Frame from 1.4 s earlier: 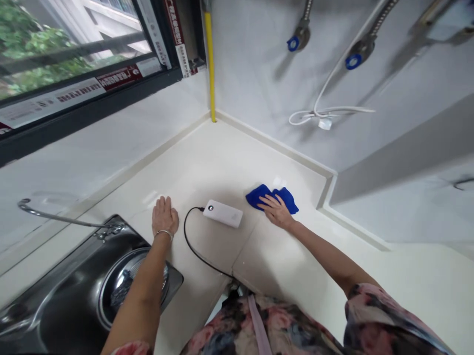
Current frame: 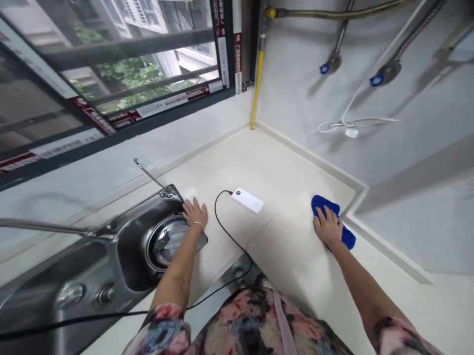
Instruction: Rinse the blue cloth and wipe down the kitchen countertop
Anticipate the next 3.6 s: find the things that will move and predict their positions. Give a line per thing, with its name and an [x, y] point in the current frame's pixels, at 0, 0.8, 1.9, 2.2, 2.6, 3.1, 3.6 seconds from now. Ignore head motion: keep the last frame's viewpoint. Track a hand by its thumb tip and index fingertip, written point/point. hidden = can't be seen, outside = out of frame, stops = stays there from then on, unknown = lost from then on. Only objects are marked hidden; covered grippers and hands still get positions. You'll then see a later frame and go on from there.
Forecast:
blue cloth: [332, 220] [316, 282] [284, 242] [298, 270] [268, 240] [242, 216] [256, 234]
right hand: [317, 218]/[318, 209] [305, 292]/[295, 280] [274, 252]/[267, 240] [292, 283]/[280, 272] [257, 247]/[251, 236] [231, 224]/[227, 215] [250, 245]/[241, 237]

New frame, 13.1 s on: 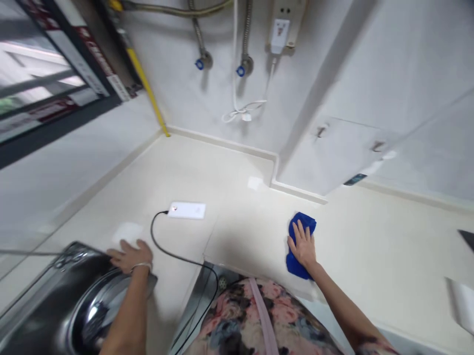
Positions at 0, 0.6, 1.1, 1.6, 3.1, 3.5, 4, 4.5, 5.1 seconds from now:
blue cloth: [301, 245] [281, 228] [290, 243] hidden [241, 217] [280, 257] [230, 241] [225, 237] [226, 239]
black charging cable: [185, 259] [185, 259] [185, 259] [185, 259] [185, 259] [185, 259] [185, 259] [185, 259] [199, 265]
left hand: [139, 241]/[121, 243] [136, 244]/[120, 247] [137, 246]/[120, 248] [137, 248]/[121, 249] [136, 243]/[120, 245] [138, 244]/[121, 245] [139, 244]/[123, 245] [141, 252]/[131, 248] [221, 285]/[218, 269]
right hand: [291, 237]/[293, 223] [273, 223]/[271, 212] [286, 246]/[280, 232] unknown

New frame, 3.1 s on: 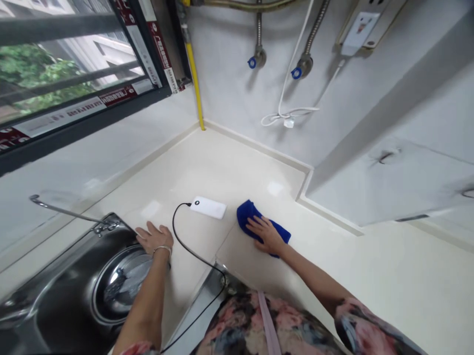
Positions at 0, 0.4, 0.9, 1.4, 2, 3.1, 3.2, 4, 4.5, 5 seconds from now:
blue cloth: [261, 226] [297, 282] [245, 248] [241, 243] [242, 245] [208, 244] [199, 243] [179, 225] [198, 257] [229, 264]
black charging cable: [202, 260] [202, 260] [202, 260] [202, 260] [211, 263] [156, 315] [153, 312] [153, 307] [163, 305] [188, 292]
left hand: [161, 226]/[147, 224] [162, 226]/[148, 224] [163, 227]/[150, 224] [163, 235]/[156, 228] [229, 289]/[228, 272] [166, 303]/[163, 292] [161, 303]/[157, 288] [161, 305]/[155, 284] [174, 299]/[171, 287] [194, 298]/[194, 289]
right hand: [257, 241]/[245, 226] [295, 300]/[280, 285] [236, 264]/[226, 253] [234, 257]/[225, 246] [233, 258]/[224, 247] [200, 265]/[187, 254] [192, 262]/[179, 253] [169, 238]/[161, 226] [194, 277]/[179, 271] [229, 278]/[215, 278]

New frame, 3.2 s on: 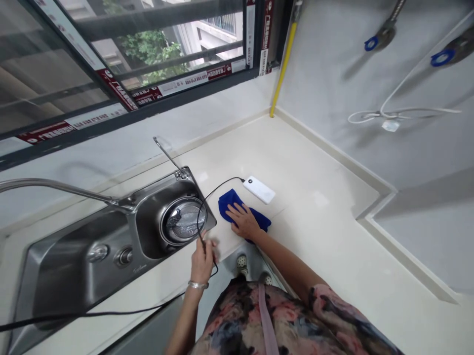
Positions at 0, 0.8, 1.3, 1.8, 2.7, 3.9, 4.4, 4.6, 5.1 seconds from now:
blue cloth: [243, 212] [230, 191] [239, 222] [263, 242] [351, 283] [316, 202] [336, 182] [345, 179] [351, 176]
black charging cable: [203, 244] [207, 242] [207, 243] [222, 242] [245, 234] [226, 178] stops
left hand: [210, 241]/[207, 229] [211, 241]/[208, 225] [218, 243]/[215, 234] [231, 251]/[229, 245] [274, 261]/[273, 253] [326, 214]/[316, 193] [351, 199]/[338, 177] [361, 196]/[348, 175] [365, 192]/[361, 177]
right hand: [233, 225]/[225, 212] [220, 198]/[217, 187] [232, 236]/[222, 226] [260, 253]/[248, 246] [328, 279]/[334, 259] [372, 334]/[378, 317] [376, 336]/[376, 318] stops

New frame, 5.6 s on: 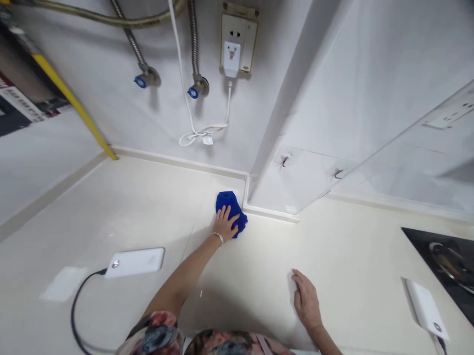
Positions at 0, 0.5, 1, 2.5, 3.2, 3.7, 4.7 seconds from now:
blue cloth: [231, 212] [231, 226] [232, 204] [224, 220] [220, 217] [230, 193] [176, 185]
left hand: [236, 227]/[238, 216] [238, 226]/[236, 213] [236, 204]/[240, 201] [231, 221]/[236, 218] [231, 212]/[234, 208] [238, 189]/[240, 187] [182, 179]/[181, 175]

